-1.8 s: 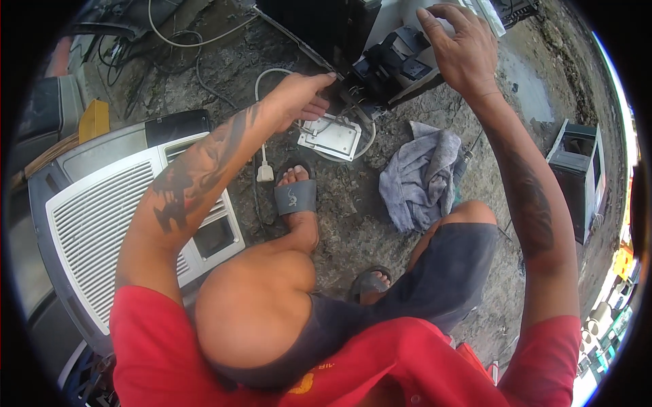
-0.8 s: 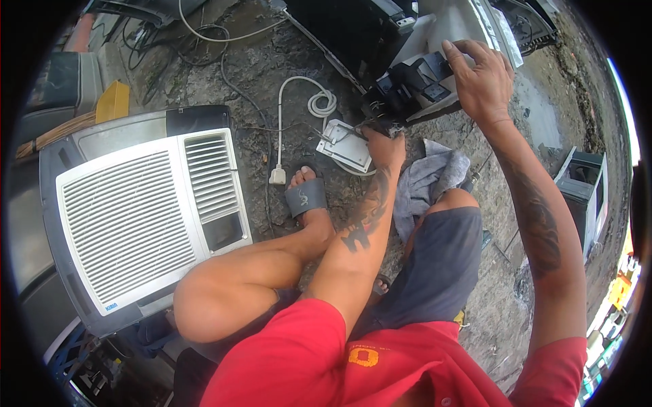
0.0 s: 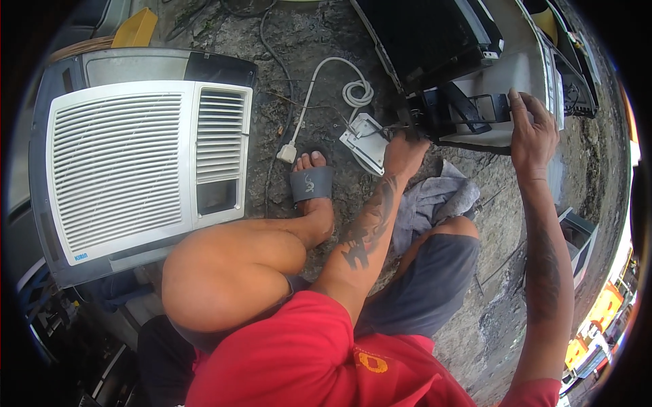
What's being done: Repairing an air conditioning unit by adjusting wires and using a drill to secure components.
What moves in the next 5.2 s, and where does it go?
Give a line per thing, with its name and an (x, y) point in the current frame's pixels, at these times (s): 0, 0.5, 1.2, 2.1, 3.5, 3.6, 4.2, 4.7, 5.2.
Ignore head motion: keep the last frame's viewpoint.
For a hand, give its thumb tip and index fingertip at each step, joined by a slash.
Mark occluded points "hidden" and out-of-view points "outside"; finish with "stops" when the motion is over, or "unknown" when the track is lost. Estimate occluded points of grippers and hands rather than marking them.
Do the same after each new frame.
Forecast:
white control panel with wires: (366, 141) (381, 141) (384, 135) (380, 134) (386, 143) (404, 147) (407, 171) (406, 164) (407, 163)
coiled white power cord with plug: (358, 94) (358, 94) (358, 94) (358, 94) (358, 94) (358, 94) (358, 94) (358, 94) (374, 94)
left hand: (422, 137)/(403, 126) (408, 107)/(417, 118) (414, 107)/(424, 117) (381, 81)/(378, 75) (384, 129)/(378, 129) (397, 136)/(390, 140) (409, 162)/(395, 142) (415, 116)/(416, 120) (411, 105)/(413, 113)
right hand: (514, 93)/(518, 97) (517, 97)/(516, 99) (527, 92)/(517, 92) (538, 104)/(523, 98) (517, 87)/(511, 95) (520, 90)/(514, 98) (522, 95)/(518, 112) (521, 99)/(518, 113) (432, 156)/(424, 157)

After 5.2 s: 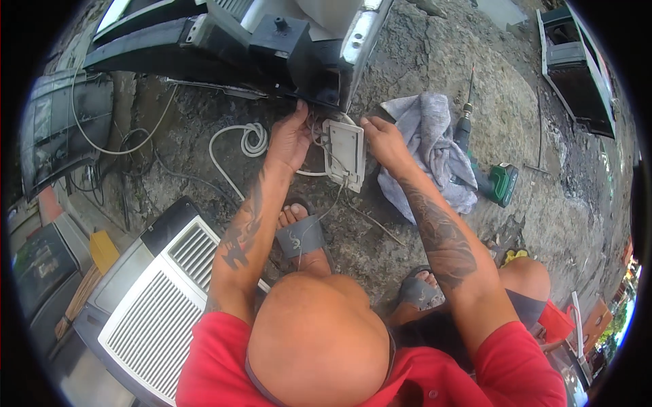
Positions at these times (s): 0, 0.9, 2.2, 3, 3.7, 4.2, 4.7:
white control panel with wires: (344, 154) (344, 133) stops
coiled white power cord with plug: (254, 139) hidden hidden (253, 135) (253, 133) (246, 141) (236, 137)
left hand: (297, 102)/(310, 102) (278, 123)/(292, 113) (291, 138)/(289, 129) (258, 118)/(247, 107) (311, 118)/(283, 99) (312, 113)/(272, 93) (301, 109)/(288, 95)
right hand: (366, 116)/(364, 121) (361, 78)/(361, 62) (366, 66)/(369, 56) (381, 67)/(374, 56) (384, 116)/(380, 98) (365, 127)/(364, 122) (348, 128)/(363, 96)

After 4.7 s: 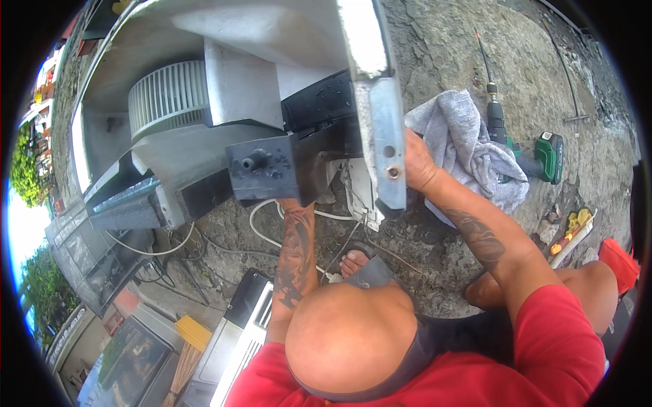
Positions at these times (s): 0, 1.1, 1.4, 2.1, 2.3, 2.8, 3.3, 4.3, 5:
white control panel with wires: (361, 190) (361, 190) (361, 190) (369, 190) (349, 217) (335, 202) (334, 215) (334, 185) (330, 187)
coiled white power cord with plug: (273, 207) (275, 205) (276, 203) (289, 203) stops
left hand: (325, 152)/(305, 142) (326, 148)/(289, 134) (328, 147)/(295, 146) (395, 216)/(340, 175) (363, 235)/(333, 179) (304, 206)/(303, 185) (298, 232)/(298, 229) (342, 176)/(328, 155) (344, 182)/(324, 155)
right hand: (379, 157)/(381, 118) (377, 142)/(380, 117) (376, 140)/(378, 117) (409, 187)/(388, 173) (402, 192)/(377, 179) (388, 183)/(392, 162) (404, 181)/(390, 166) (389, 173)/(386, 154) (393, 178)/(386, 161)

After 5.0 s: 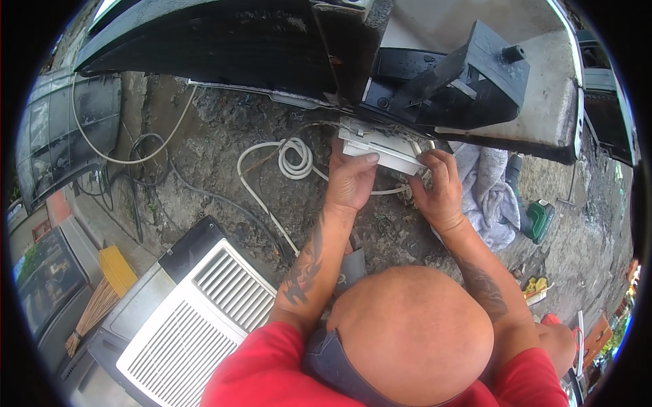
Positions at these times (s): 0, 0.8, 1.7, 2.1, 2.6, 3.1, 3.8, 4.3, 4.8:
white control panel with wires: (381, 149) (379, 148) (360, 162) (363, 146) (384, 136) (388, 131) (381, 132) stops
left hand: (374, 157)/(361, 124) (377, 152)/(376, 128) (348, 169)/(356, 140) (354, 140)/(357, 128) (377, 129)/(372, 121) (384, 125)/(376, 119) (373, 124)/(365, 118) stops
right hand: (416, 175)/(423, 156) (417, 171)/(425, 152) (399, 156)/(389, 146) (396, 135)/(381, 135) (411, 152)/(409, 154) (418, 155)/(423, 150) (507, 138)/(508, 138) (514, 137)/(513, 133) (516, 132)/(515, 128)

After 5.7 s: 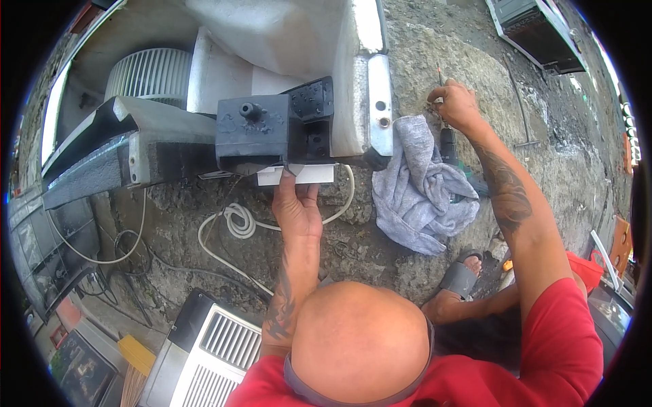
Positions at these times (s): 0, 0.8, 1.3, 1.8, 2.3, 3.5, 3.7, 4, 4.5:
white control panel with wires: (296, 174) (290, 182) (302, 194) (304, 197) (304, 197) (304, 197) (304, 197) (304, 197) hidden
green and black cordless drill: (465, 173) (465, 173) (465, 173) (474, 176) (498, 193) hidden hidden hidden hidden
left hand: (287, 171)/(285, 162) (282, 186)/(284, 173) (301, 205)/(301, 199) (291, 239)/(293, 244) outside unknown
right hand: (445, 107)/(432, 101) (460, 108)/(468, 104) (485, 145)/(488, 140) (432, 133)/(447, 137) (492, 166)/(492, 161) unknown

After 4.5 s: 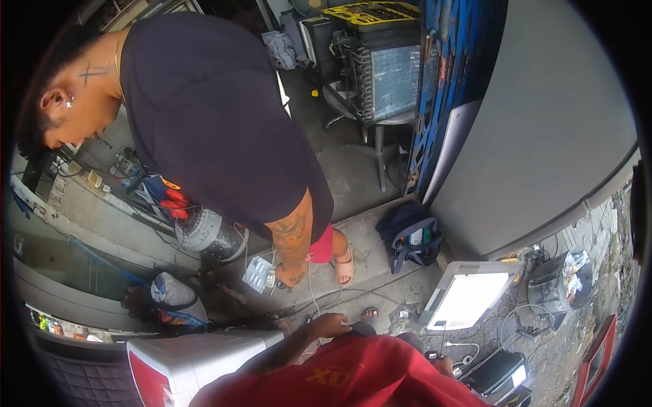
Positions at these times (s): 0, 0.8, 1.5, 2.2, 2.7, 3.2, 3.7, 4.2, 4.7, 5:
left hand: (350, 329)/(346, 323) (226, 116)/(208, 121) (287, 25)/(289, 25) (328, 23)/(331, 22) (326, 13)/(332, 13) (321, 20)/(325, 19) (326, 12)/(325, 14) (320, 19)/(324, 17) stops
right hand: (434, 362)/(433, 363) (427, 279)/(433, 284) (432, 216)/(439, 222) (375, 214)/(380, 224) (343, 210)/(345, 219) (301, 203)/(301, 211) (274, 190)/(273, 196) (270, 177)/(269, 181) (274, 168)/(273, 170) (282, 163)/(282, 165)

